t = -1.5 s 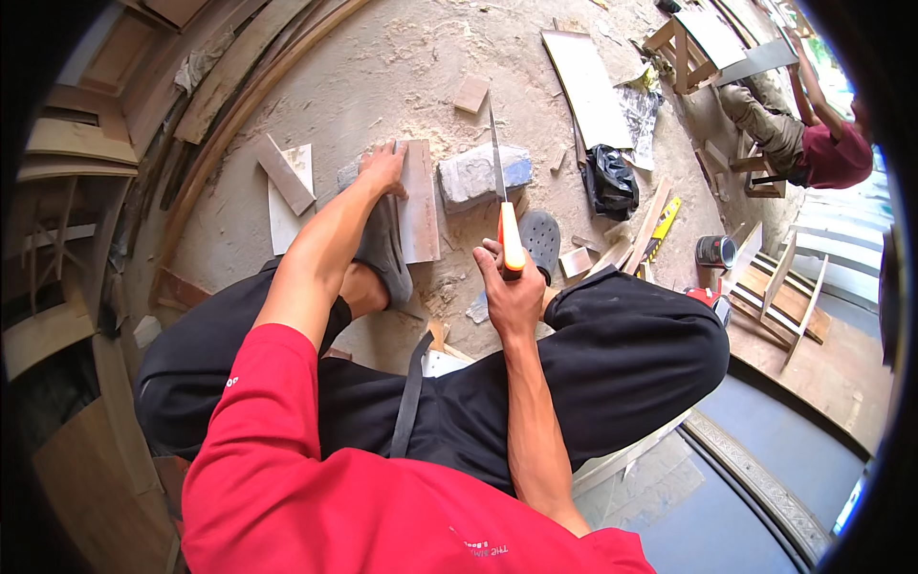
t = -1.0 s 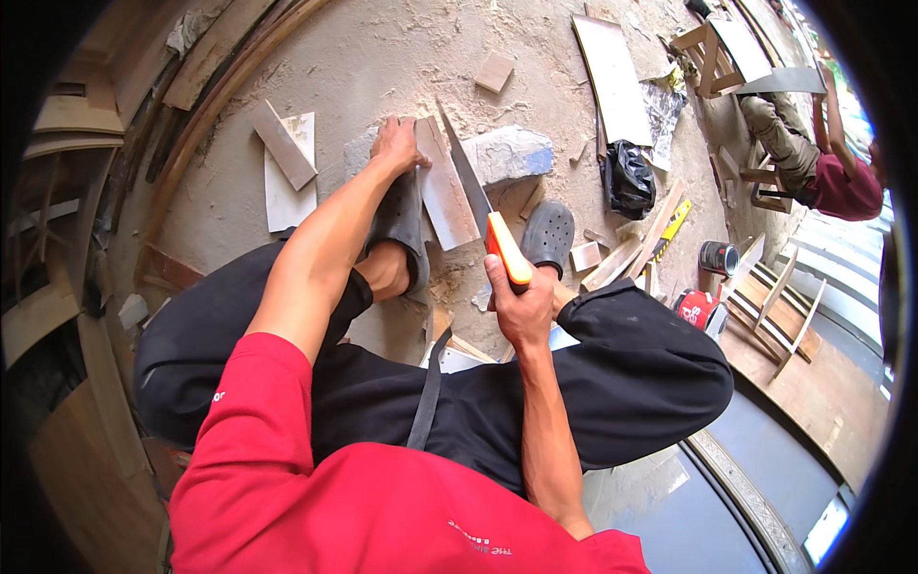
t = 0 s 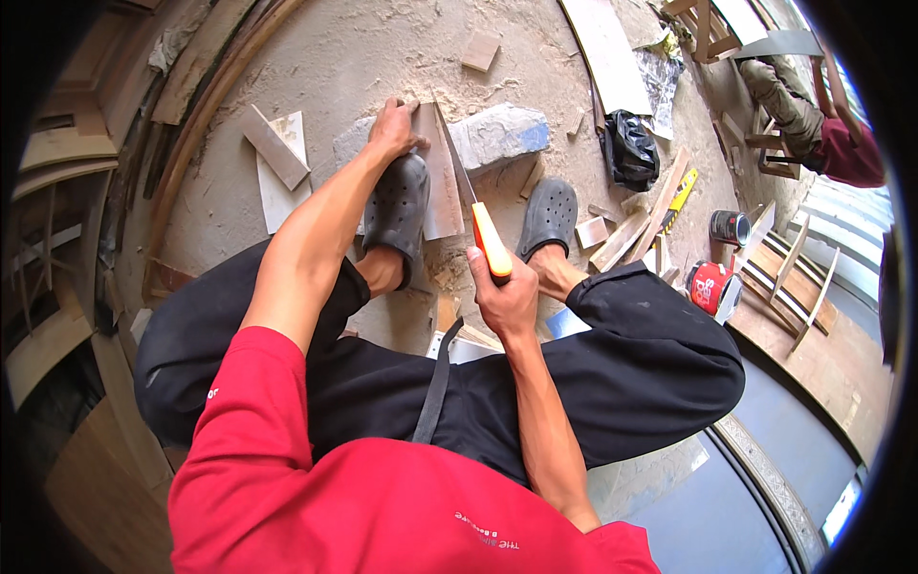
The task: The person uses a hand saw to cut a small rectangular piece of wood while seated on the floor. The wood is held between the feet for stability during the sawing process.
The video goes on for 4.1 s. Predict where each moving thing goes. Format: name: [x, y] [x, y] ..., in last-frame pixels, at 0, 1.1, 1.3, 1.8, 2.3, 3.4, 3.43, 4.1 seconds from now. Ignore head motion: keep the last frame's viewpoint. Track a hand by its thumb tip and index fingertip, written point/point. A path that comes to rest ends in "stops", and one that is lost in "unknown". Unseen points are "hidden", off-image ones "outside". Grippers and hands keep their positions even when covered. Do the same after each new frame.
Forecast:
hand saw with orange-yellow handle: [472, 194] [473, 227] [463, 182] [471, 221] [458, 171] [443, 183] [445, 183] [452, 176]
small rectangular wooden board: [438, 171] [436, 171] [439, 168] [436, 169] [438, 170] [424, 177] [425, 178] [418, 164]
left hand: [427, 144]/[416, 102] [420, 129]/[400, 104] [426, 126]/[407, 99] [424, 129]/[402, 105] [426, 134]/[404, 109] [401, 130]/[382, 105] [403, 130]/[383, 106] [421, 125]/[379, 106]
right hand: [474, 252]/[482, 268] [482, 287]/[488, 302] [469, 234]/[476, 251] [476, 281]/[478, 292] [463, 223]/[467, 238] [415, 249]/[430, 252] [420, 247]/[434, 250] [447, 227]/[454, 232]

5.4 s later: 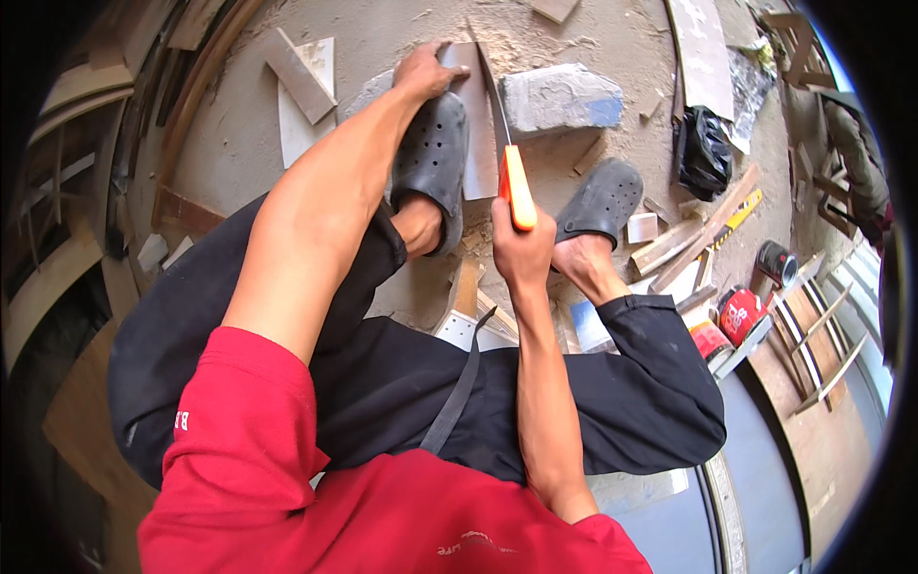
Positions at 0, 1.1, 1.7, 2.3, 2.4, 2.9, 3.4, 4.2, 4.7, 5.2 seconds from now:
hand saw with orange-yellow handle: [506, 136] [511, 154] [519, 167] [507, 142] [518, 159] [521, 205] [519, 158] [533, 182] [526, 166] [527, 163]
left hand: [470, 75]/[446, 46] [469, 74]/[448, 47] [460, 69]/[437, 46] [463, 70]/[440, 46] [459, 69]/[433, 47] [452, 69]/[426, 49] [451, 67]/[423, 47] [452, 67]/[430, 48] [454, 66]/[430, 48] [463, 70]/[439, 51]
right hand: [500, 201]/[504, 220] [508, 222]/[507, 226] [524, 242]/[527, 250] [502, 212]/[509, 219] [522, 228]/[525, 233] [524, 272]/[527, 267] [525, 232]/[532, 239] [546, 255]/[556, 259] [535, 239]/[542, 244] [543, 237]/[550, 248]

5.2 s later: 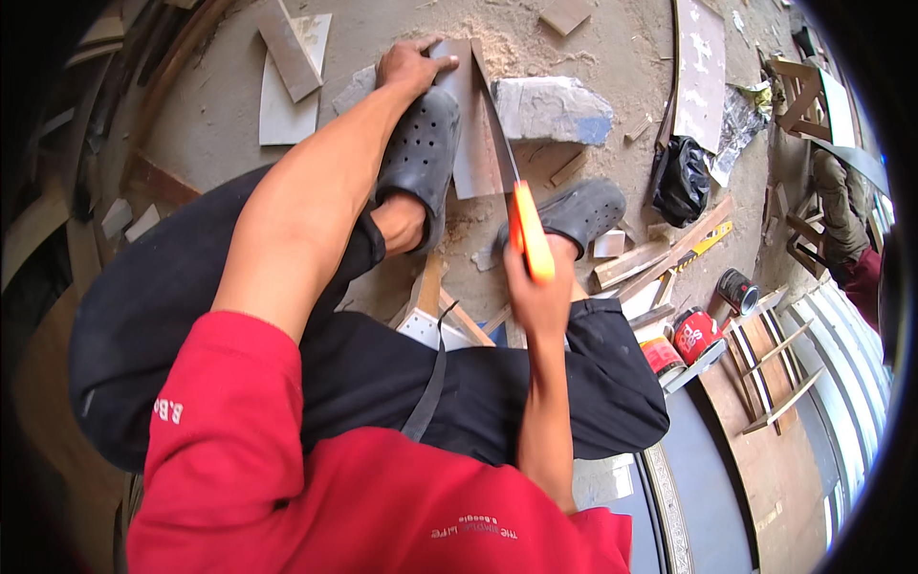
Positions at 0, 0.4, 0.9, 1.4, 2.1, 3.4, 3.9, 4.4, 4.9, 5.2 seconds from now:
hand saw with orange-yellow handle: [511, 172] [524, 211] [509, 148] [502, 140] [515, 213] [508, 173] [513, 156] [524, 211] [525, 227] [519, 231]
left hand: [459, 65]/[438, 42] [458, 59]/[435, 37] [468, 66]/[454, 46] [445, 22]/[428, 41] [438, 25]/[420, 44] [455, 26]/[441, 47] stops
right hand: [516, 249]/[521, 259] [528, 292]/[530, 274] [504, 223]/[508, 230] [494, 211]/[495, 221] [511, 294]/[514, 299] [500, 249]/[507, 260] [510, 230]/[513, 240] [526, 283]/[525, 285] [518, 292]/[519, 293] [515, 310]/[517, 307]

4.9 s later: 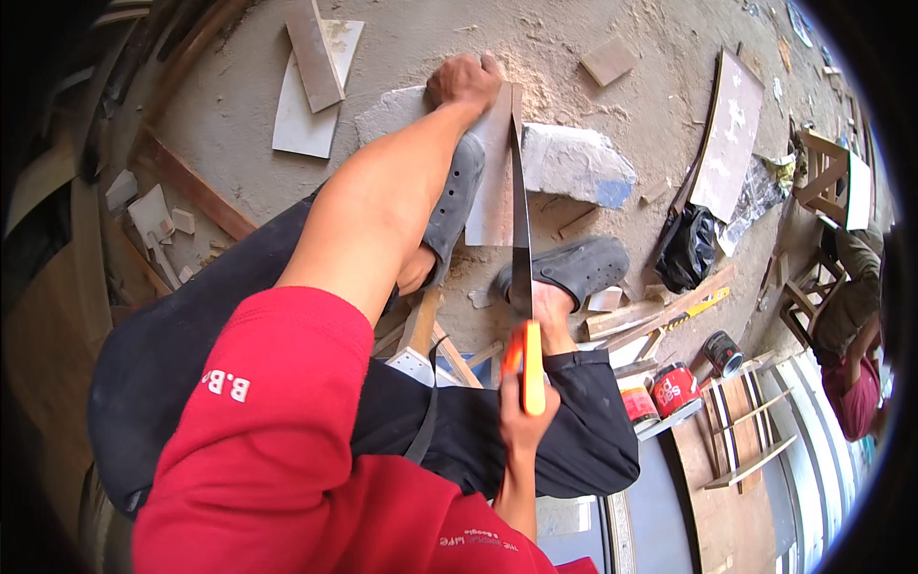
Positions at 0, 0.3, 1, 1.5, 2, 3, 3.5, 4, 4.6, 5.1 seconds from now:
hand saw with orange-yellow handle: [524, 290] [517, 291] [518, 262] [512, 300] [510, 226] [512, 289] [514, 234] [527, 253] [533, 222] [532, 232]
small rectangular wooden board: [495, 165] [488, 165] [486, 162] [485, 160] [474, 154] [480, 159] [486, 161] [488, 162] stops
left hand: [485, 56]/[467, 74] [482, 55]/[464, 74] [476, 57]/[457, 74] [472, 53]/[451, 69] [472, 49]/[446, 64] [467, 53]/[444, 68] [476, 54]/[454, 69] [471, 53]/[451, 70] [481, 53]/[460, 69] [489, 58]/[470, 75]
right hand: [508, 353]/[509, 352] [503, 367]/[505, 364] [508, 339]/[508, 346] [493, 372]/[498, 370] [488, 292]/[492, 301] [496, 359]/[498, 362] [498, 306]/[499, 312] [514, 332]/[518, 335] [527, 303]/[532, 315] [522, 307]/[523, 322]

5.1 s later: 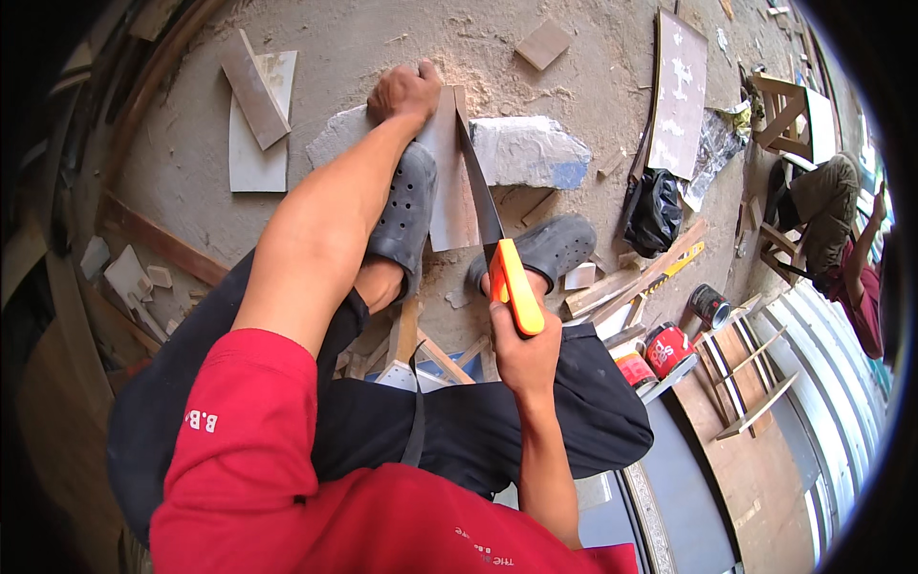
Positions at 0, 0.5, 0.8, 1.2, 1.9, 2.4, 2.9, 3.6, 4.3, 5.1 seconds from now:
hand saw with orange-yellow handle: [493, 230] [466, 216] [465, 218] [459, 221] [474, 283] [473, 234] [485, 289] [482, 282] [474, 283] [479, 277]
small rectangular wooden board: [450, 168] [432, 153] [436, 157] [433, 157] [437, 161] [428, 155] [438, 154] [445, 159] [440, 156] [450, 156]
left hand: [430, 63]/[414, 82] [435, 54]/[413, 70] [434, 56]/[414, 71] [422, 56]/[407, 76] [423, 53]/[409, 76] [417, 51]/[395, 72] [414, 50]/[400, 70] [425, 54]/[415, 77] [425, 53]/[410, 72] [428, 50]/[421, 75]
right hand: [495, 304]/[498, 317] [447, 288]/[449, 300] [449, 293]/[452, 302] [444, 309]/[448, 305] [460, 357]/[464, 362] [460, 312]/[465, 317] [475, 366]/[480, 369] [481, 363]/[485, 364] [468, 353]/[473, 352] [468, 345]/[468, 350]

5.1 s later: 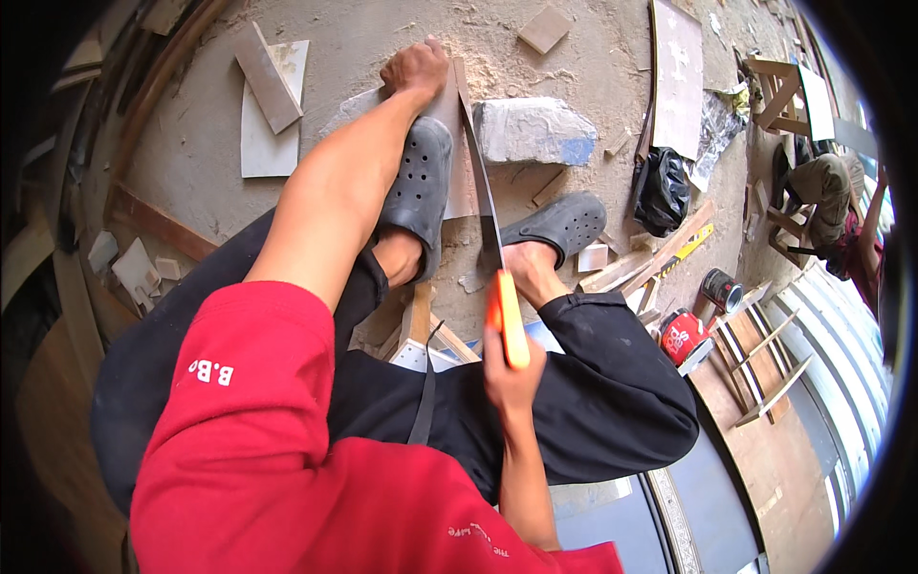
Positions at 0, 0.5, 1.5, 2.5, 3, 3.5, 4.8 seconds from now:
hand saw with orange-yellow handle: [493, 247] [480, 185] [502, 254] [495, 260] [490, 223] [498, 232] [504, 215]
right hand: [484, 316]/[484, 322] [471, 254]/[473, 268] [503, 323]/[505, 325] [492, 327]/[494, 334] [495, 300]/[495, 302] [503, 309]/[506, 318] [498, 296]/[502, 300]

